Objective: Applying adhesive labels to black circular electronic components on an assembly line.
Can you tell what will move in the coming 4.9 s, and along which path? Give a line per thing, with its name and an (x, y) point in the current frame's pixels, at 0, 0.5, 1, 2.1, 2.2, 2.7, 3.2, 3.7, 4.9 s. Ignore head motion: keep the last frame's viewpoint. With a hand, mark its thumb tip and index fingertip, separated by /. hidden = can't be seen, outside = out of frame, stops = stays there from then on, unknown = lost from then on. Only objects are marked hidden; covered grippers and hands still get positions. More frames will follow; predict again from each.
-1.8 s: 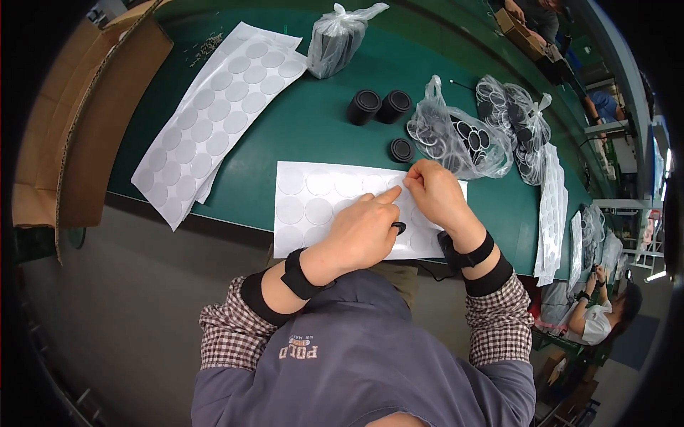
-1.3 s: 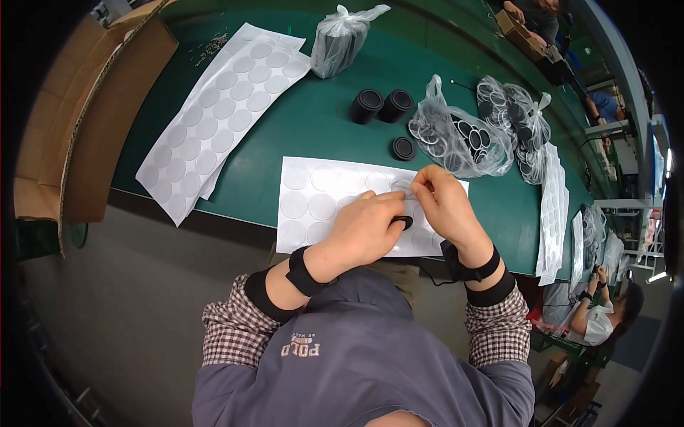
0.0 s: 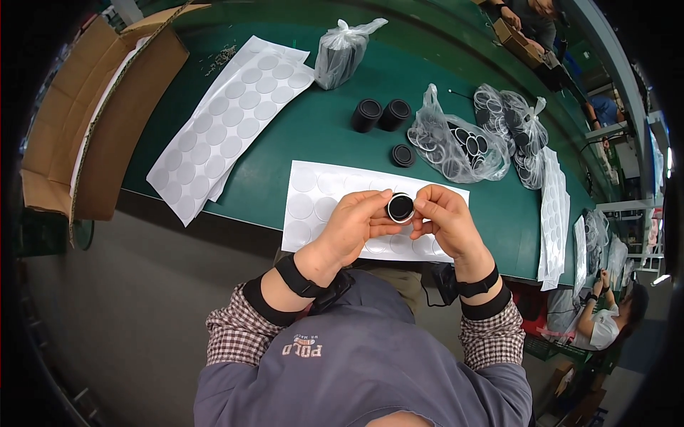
black round component: (400, 207) (398, 210) (395, 210) (389, 213) (389, 213) (387, 218) (362, 227) (387, 203) (384, 220)
white adhesive ring: (400, 208) (398, 211) (395, 211) (390, 214) (389, 214) (387, 217) (360, 228) (381, 202) (380, 220)
left hand: (386, 193)/(402, 202) (388, 201)/(399, 205) (386, 203)/(397, 205) (382, 207)/(391, 202) (382, 208)/(391, 202) (387, 215)/(391, 206) (369, 210)/(369, 210) (387, 187)/(389, 188) (379, 200)/(385, 202)
right hand: (419, 199)/(417, 205) (414, 200)/(413, 207) (411, 201)/(410, 206) (402, 204)/(404, 208) (402, 204)/(403, 208) (400, 212)/(399, 212) (383, 215)/(383, 215) (445, 147)/(445, 143) (394, 209)/(398, 213)

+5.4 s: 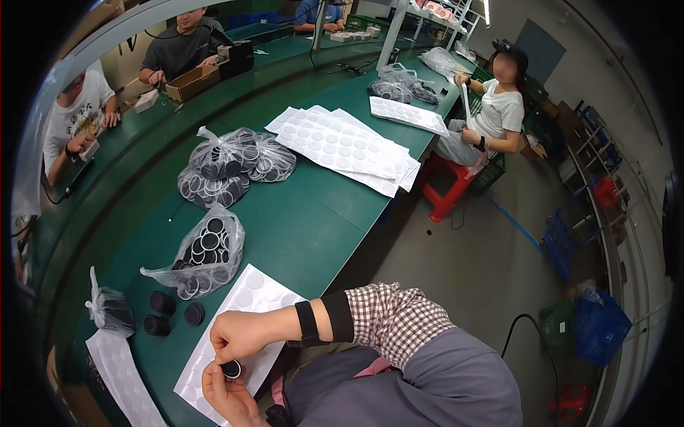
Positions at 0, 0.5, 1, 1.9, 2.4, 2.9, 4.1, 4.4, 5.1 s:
left hand: (211, 368)/(216, 364) (221, 366)/(224, 364) (218, 365)/(223, 363) (213, 371)/(218, 368) (214, 373)/(218, 370) (218, 373)/(223, 374) (222, 368)/(228, 364) (222, 371)/(228, 366) (225, 373)/(229, 367)
right hand: (220, 361)/(229, 354) (153, 207)/(151, 175) (226, 367)/(236, 353) (224, 365)/(232, 360) (225, 366)/(232, 362) (228, 366)/(235, 363) (230, 358)/(234, 357) (227, 354)/(232, 354) (229, 353)/(224, 349)

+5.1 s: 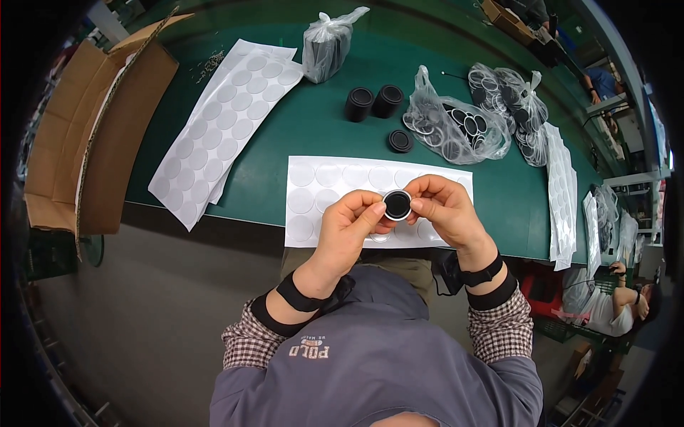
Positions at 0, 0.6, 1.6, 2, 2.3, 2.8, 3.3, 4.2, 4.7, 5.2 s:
left hand: (381, 205)/(387, 206) (384, 211)/(382, 191) (392, 210)/(383, 185) (398, 222)/(392, 194) (398, 221)/(393, 193) (387, 207)/(388, 201) (388, 201)/(391, 202) (400, 180)/(376, 140) (405, 178)/(376, 139) (397, 154)/(375, 136)
right hand: (414, 201)/(407, 192) (408, 204)/(405, 187) (403, 205)/(400, 183) (414, 193)/(407, 198) (416, 193)/(409, 201) (413, 199)/(410, 201) (417, 205)/(416, 207) (415, 145)/(417, 134) (405, 145)/(407, 143) (409, 147)/(413, 142)

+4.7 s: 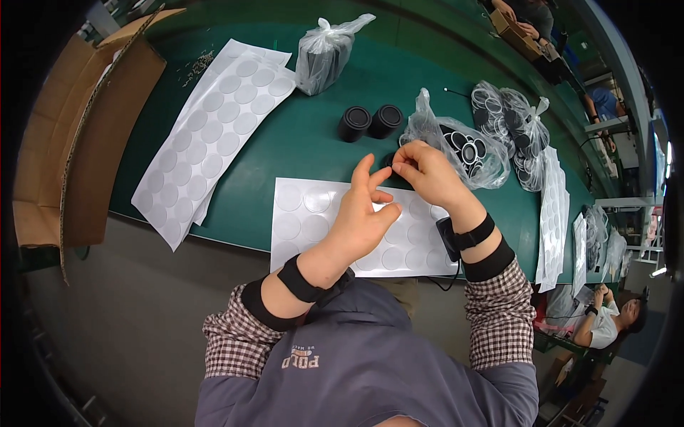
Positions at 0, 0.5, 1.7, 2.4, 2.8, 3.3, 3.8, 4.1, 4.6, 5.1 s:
black round component: (390, 162) (390, 162) (370, 263) (371, 277) (369, 277) (365, 268) (373, 249) stops
left hand: (396, 205)/(369, 159) (390, 182)/(368, 156) (366, 265)/(370, 259) (368, 277)/(369, 273) (366, 277)/(368, 270) (365, 267)/(367, 261) (364, 235)/(379, 239) (358, 232)/(375, 239) (358, 234)/(374, 238) (360, 238)/(375, 238)
right hand: (398, 167)/(401, 164) (403, 173)/(408, 168) (394, 245)/(398, 239) (394, 245)/(399, 240) (394, 256)/(399, 253) (407, 259)/(410, 257) (399, 250)/(399, 253) (392, 243)/(393, 248) (390, 241)/(389, 243) unknown

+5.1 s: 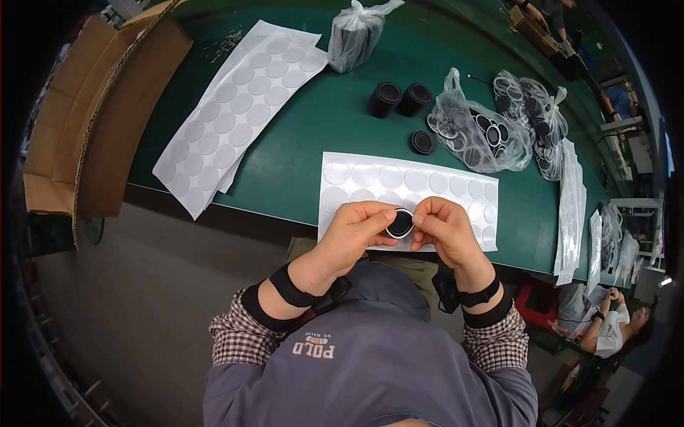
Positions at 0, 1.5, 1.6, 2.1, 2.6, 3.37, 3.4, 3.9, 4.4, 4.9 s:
black round component: (400, 223) (393, 233) (395, 233) (392, 231) (399, 233) (400, 238) (400, 239) (402, 228) (408, 220) (409, 216)
white adhesive ring: (400, 223) (395, 233) (396, 233) (393, 231) (399, 234) (400, 239) (400, 239) (402, 229) (408, 221) (409, 216)
left hand: (390, 211)/(405, 213) (399, 230)/(402, 223) (401, 229)/(403, 222) (405, 229)/(403, 215) (396, 217)/(400, 219) (397, 224)/(400, 226) (397, 224)/(400, 226) (391, 216)/(396, 222) stops

